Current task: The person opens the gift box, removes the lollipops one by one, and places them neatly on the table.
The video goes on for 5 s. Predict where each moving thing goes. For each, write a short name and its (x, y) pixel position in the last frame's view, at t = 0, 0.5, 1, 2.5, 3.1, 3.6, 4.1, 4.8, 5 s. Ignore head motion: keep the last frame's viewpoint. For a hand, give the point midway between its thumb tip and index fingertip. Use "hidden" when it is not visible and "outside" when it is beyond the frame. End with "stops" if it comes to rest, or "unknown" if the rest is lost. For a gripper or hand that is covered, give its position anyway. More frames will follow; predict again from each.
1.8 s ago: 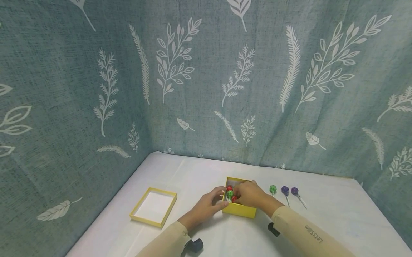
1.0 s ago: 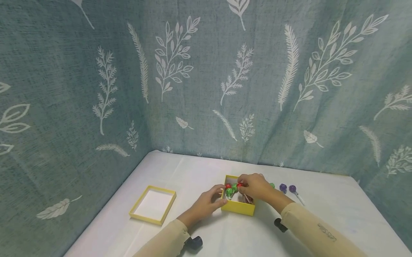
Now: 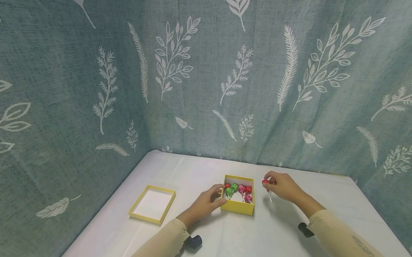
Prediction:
red lollipop: (266, 183) (282, 184) (294, 184) (303, 188) stops
right hand: (257, 182) (273, 183) (286, 184) (297, 187) (296, 188) (297, 188) (298, 189) (272, 187) (265, 185)

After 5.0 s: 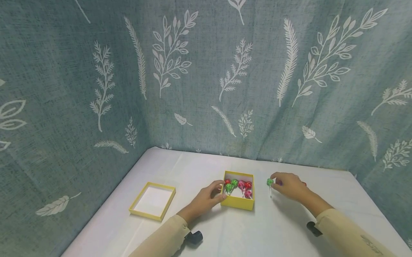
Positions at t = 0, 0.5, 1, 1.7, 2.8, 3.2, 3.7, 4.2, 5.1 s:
green lollipop: (229, 188) (229, 188) (229, 188) (229, 188) (229, 187) (232, 183) (239, 176) (252, 173) (280, 177)
right hand: (265, 181) (245, 181) (233, 183) (223, 184) (222, 187) (225, 184) (231, 176) (244, 174) (273, 177)

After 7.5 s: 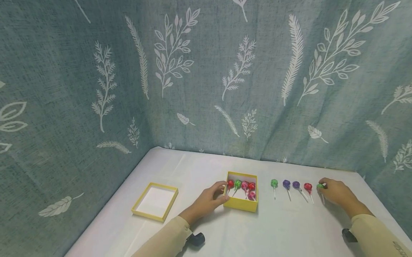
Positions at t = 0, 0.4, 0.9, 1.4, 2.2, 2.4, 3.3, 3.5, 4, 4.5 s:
right hand: (313, 187) (313, 187) (316, 184) (305, 181) (270, 178) (261, 177) (235, 181) (232, 182) (227, 181) (226, 184)

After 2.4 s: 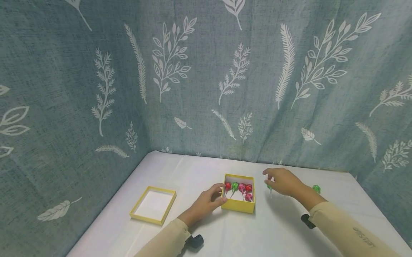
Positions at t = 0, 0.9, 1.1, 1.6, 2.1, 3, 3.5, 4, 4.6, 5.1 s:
red lollipop: (228, 186) (228, 186) (228, 186) (228, 186) (228, 186) (229, 187) (229, 188) (232, 184) (244, 176) (259, 180)
right hand: (257, 178) (232, 183) (229, 183) (225, 183) (224, 186) (222, 190) (224, 191) (225, 184) (235, 177) (251, 180)

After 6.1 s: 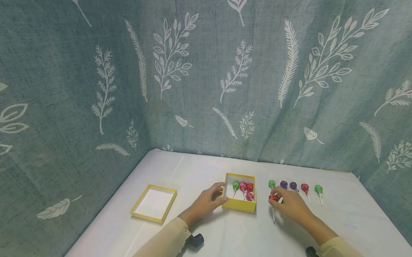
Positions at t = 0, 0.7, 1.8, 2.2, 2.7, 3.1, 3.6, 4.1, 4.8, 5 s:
red lollipop: (273, 198) (276, 204) (276, 208) (270, 210) (275, 209) stops
right hand: (264, 198) (267, 204) (267, 208) (266, 206) (266, 211) (266, 204) (254, 193) (238, 184) (231, 180) (232, 183)

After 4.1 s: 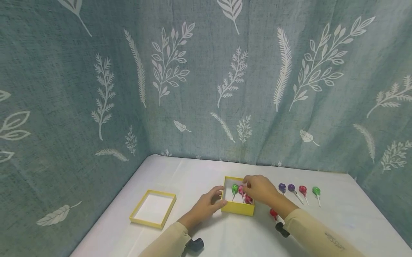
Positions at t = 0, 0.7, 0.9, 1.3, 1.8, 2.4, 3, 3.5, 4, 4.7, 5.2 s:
green lollipop: (235, 188) (235, 188) (235, 188) (235, 188) (232, 188) (233, 191) (234, 192) (234, 186) (246, 184) (268, 196) (280, 203)
right hand: (237, 186) (230, 184) (230, 187) (231, 186) (227, 192) (225, 193) (226, 194) (224, 187) (237, 184) (259, 195) (272, 201)

